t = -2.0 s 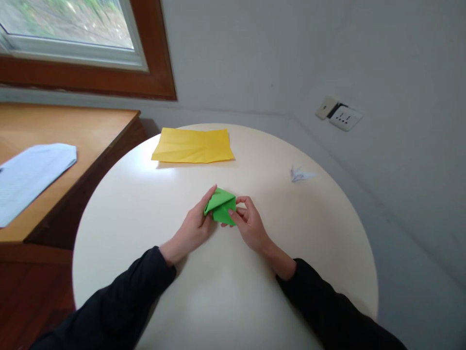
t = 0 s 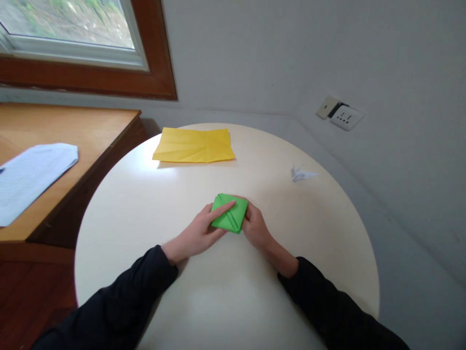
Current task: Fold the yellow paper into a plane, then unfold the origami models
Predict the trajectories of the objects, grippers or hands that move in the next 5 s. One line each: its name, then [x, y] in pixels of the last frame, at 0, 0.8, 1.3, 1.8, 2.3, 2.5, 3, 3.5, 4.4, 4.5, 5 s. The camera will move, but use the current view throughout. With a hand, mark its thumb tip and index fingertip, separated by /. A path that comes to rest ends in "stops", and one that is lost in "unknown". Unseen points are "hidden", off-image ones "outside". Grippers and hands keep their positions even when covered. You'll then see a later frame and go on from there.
left hand: [227, 227]/[236, 202] [225, 223]/[230, 201] [226, 221]/[227, 209] [224, 219]/[228, 210] [223, 214]/[224, 204] [222, 213]/[223, 206] [218, 207]/[221, 210] [218, 207]/[219, 213] [219, 204]/[221, 206] stops
right hand: [231, 213]/[228, 199] [235, 215]/[225, 210] [238, 214]/[231, 209] [238, 213]/[231, 211] [236, 211]/[230, 205] [235, 211]/[230, 201] [232, 210]/[232, 208] [232, 209]/[233, 215] [233, 206]/[230, 210] stops

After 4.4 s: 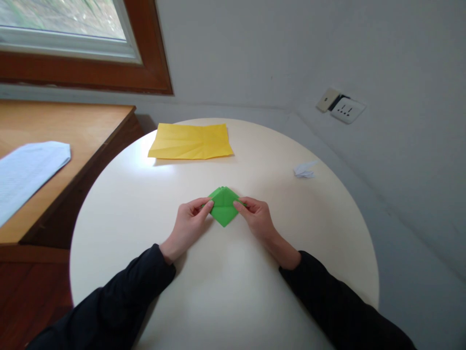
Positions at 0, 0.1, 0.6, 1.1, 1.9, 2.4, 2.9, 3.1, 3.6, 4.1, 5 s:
green origami boat: [224, 206] [224, 206] [224, 207] [223, 201] [223, 202] [224, 203] [225, 206] [223, 201] [221, 196] [229, 210] [230, 209]
left hand: [218, 202]/[220, 203] [217, 201]/[220, 202] [217, 203]/[220, 202] [213, 198]/[218, 200] [208, 195]/[206, 209] [214, 201]/[214, 199] [214, 200]/[213, 204] [212, 197]/[212, 203] [206, 197]/[211, 201] [218, 205]/[218, 216] [214, 209]/[209, 221]
right hand: [233, 203]/[229, 207] [233, 203]/[229, 206] [232, 204]/[228, 205] [240, 200]/[233, 187] [239, 203]/[234, 196] [238, 203]/[236, 200] [237, 204]/[236, 201] [243, 199]/[237, 195] [230, 214]/[229, 193] [240, 201]/[234, 198] [246, 196]/[243, 190]

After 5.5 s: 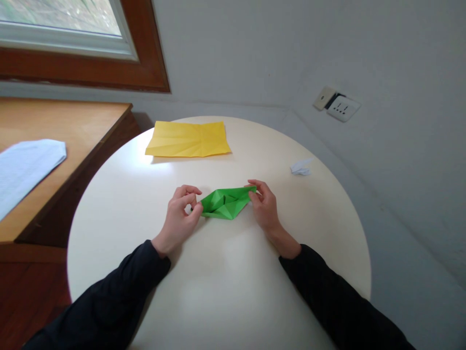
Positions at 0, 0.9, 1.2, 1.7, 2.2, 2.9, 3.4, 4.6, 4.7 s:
green origami boat: [226, 202] [215, 209] [218, 216] [222, 220] [228, 218] [238, 212] [276, 156] [276, 161] [276, 162]
left hand: [199, 203]/[194, 214] [196, 193]/[198, 179] [195, 191]/[195, 181] stops
right hand: [250, 191]/[248, 182] [226, 197]/[213, 188] [222, 202]/[223, 205] [229, 213]/[229, 215] [240, 216]/[239, 212] [248, 214]/[249, 213] [275, 158]/[280, 157] [242, 121]/[243, 125] [238, 136]/[237, 138]

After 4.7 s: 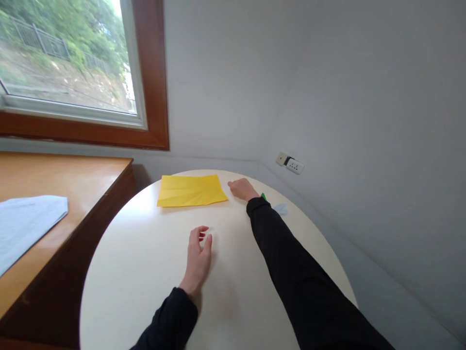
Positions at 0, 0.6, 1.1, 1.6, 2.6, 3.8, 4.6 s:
yellow paper sheet: [191, 191] [190, 191] [200, 213] [213, 259] [216, 273] [214, 267] [214, 267]
pile of creased white paper scraps: hidden hidden [198, 191] [198, 191] [198, 191] [200, 188] [175, 188]
left hand: [209, 234]/[208, 230] [204, 232]/[203, 229] [198, 229]/[202, 220] [210, 259]/[208, 242] [200, 242]/[200, 231] [190, 206]/[193, 205] [188, 193]/[181, 188]
right hand: [233, 187]/[232, 188] [220, 202]/[220, 204] [217, 243]/[212, 244] [261, 302]/[248, 306] [240, 280]/[228, 262] [236, 291]/[227, 269] [239, 278]/[229, 267]

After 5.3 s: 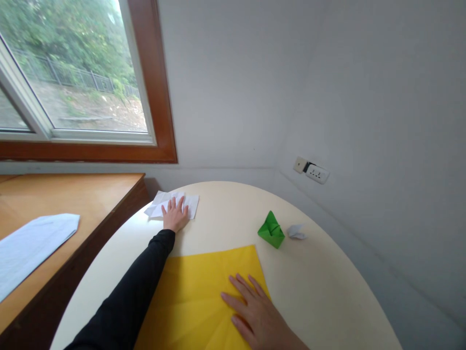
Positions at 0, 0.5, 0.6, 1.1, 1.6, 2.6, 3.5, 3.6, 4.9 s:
yellow paper sheet: [208, 299] [208, 299] [208, 299] [205, 300] [205, 301] [210, 278] [215, 287] [218, 294] [209, 284]
left hand: [187, 206]/[182, 198] [186, 318]/[202, 280] outside/[189, 302] outside/[132, 310] [126, 332]/[147, 305] [153, 305]/[158, 303] outside outside [207, 340]/outside
right hand: [233, 318]/[221, 296] [234, 315]/[224, 289] [240, 307]/[228, 285] [274, 296]/[250, 281] [266, 309]/[251, 294] [266, 291]/[264, 296] outside outside [241, 330]/[246, 345]

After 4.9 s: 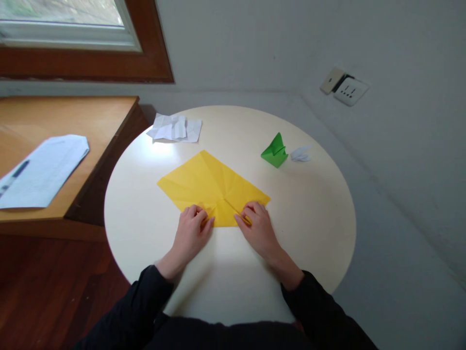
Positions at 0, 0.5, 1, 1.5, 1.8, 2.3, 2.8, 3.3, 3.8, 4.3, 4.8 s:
left hand: [212, 218]/[208, 227] [223, 230]/[230, 221] [229, 237]/[235, 225] [222, 232]/[227, 216] [207, 224]/[209, 221] [207, 240]/[219, 230] [210, 235]/[218, 232] [214, 221]/[209, 230] [212, 221]/[210, 227] stops
right hand: [237, 215]/[240, 222] [239, 215]/[237, 211] [264, 220]/[253, 203] [264, 209]/[254, 207] [275, 208]/[258, 199] [242, 249]/[230, 237] [241, 239]/[235, 237] [239, 225]/[239, 231] [240, 222]/[240, 229] stops

